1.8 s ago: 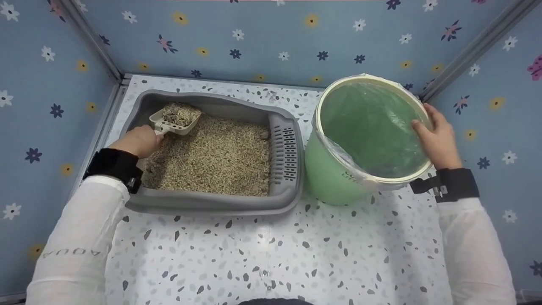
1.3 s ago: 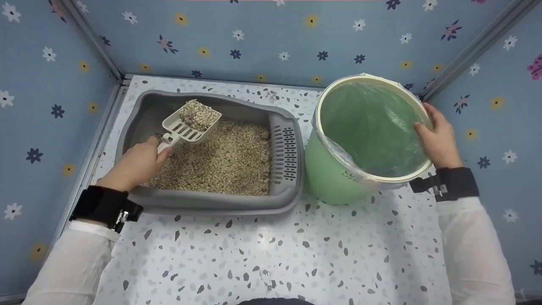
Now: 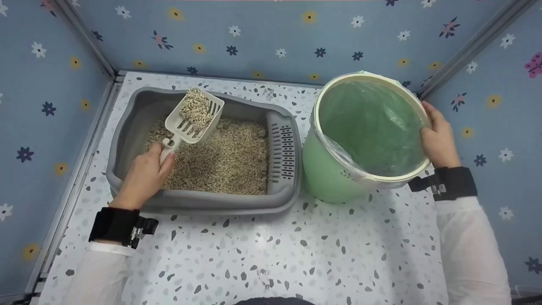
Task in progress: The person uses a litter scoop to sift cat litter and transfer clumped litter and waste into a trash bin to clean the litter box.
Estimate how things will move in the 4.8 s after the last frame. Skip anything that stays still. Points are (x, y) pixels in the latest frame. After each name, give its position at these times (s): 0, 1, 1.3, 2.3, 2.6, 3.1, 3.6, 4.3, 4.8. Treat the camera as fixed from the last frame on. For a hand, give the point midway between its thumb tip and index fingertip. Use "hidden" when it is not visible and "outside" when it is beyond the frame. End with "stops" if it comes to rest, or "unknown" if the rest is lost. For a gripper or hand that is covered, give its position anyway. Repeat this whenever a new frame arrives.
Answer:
white slotted litter scoop: (190, 123) (197, 129) (198, 130) (203, 135) (205, 128) (210, 129) (240, 103) (346, 98) (353, 123)
left hand: (166, 151) (161, 152) (168, 155) (178, 163) (174, 158) (178, 157) (206, 131) (301, 100) (303, 120)

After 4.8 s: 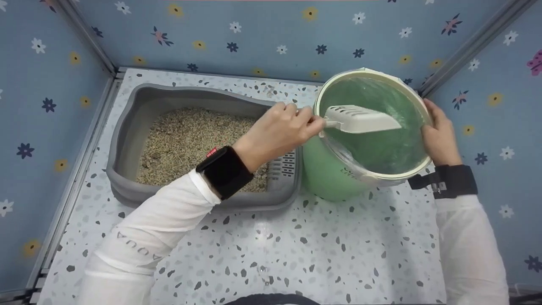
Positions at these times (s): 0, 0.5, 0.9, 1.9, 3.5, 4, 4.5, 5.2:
white slotted litter scoop: (354, 120) (258, 93) (228, 152) (260, 167) (239, 127) (233, 128) (226, 128) (232, 122)
left hand: (304, 117) (226, 126) (209, 167) (241, 171) (236, 145) unknown

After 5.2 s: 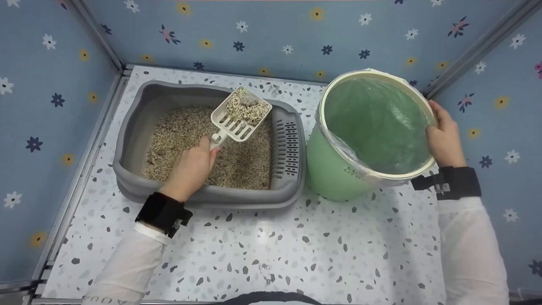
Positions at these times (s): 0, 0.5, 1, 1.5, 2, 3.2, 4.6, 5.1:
white slotted litter scoop: (237, 119) (230, 119) (227, 119) (223, 125) (225, 129) (217, 125) (362, 102) (356, 118)
left hand: (208, 146) (206, 148) (204, 150) (192, 149) (191, 149) (193, 151) (320, 109) (313, 117)

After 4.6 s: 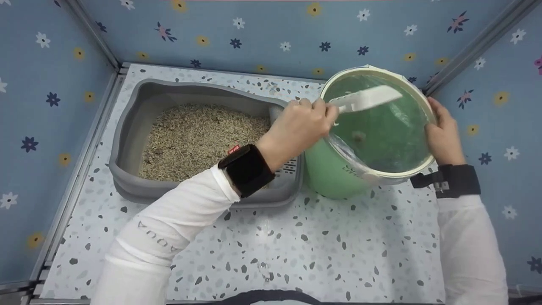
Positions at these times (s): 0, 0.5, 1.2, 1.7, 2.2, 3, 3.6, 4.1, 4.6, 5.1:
white slotted litter scoop: (360, 100) (354, 116) (264, 106) (199, 130) (207, 144) (212, 137) (207, 127) (203, 119) (225, 122) (236, 119)
left hand: (318, 107) (310, 116) (232, 131) (181, 154) (184, 150) (191, 137) unknown

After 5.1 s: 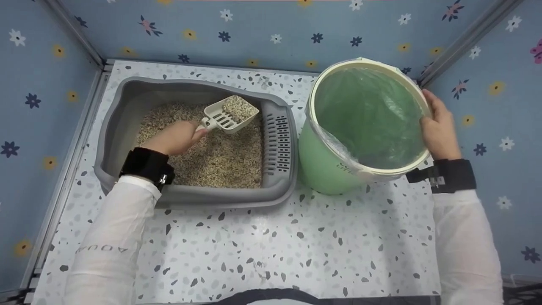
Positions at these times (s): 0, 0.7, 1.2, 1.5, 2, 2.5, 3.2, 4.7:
white slotted litter scoop: (226, 117) (226, 130) (216, 116) (207, 113) (207, 111) (204, 122) (202, 117) (333, 82)
left hand: (200, 127) (190, 138) (168, 134) (161, 135) (159, 134) (150, 132) (164, 140) (289, 101)

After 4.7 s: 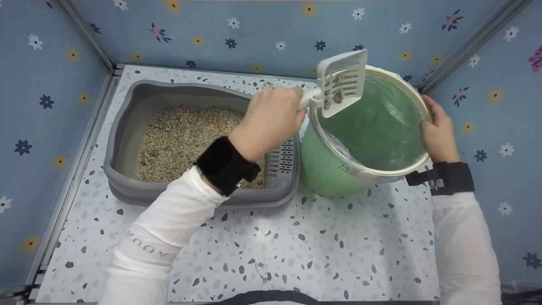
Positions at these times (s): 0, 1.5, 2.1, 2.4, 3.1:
white slotted litter scoop: (335, 86) (231, 123) (210, 143) stops
left hand: (293, 104) (200, 129) (182, 142) (176, 143) (168, 139)

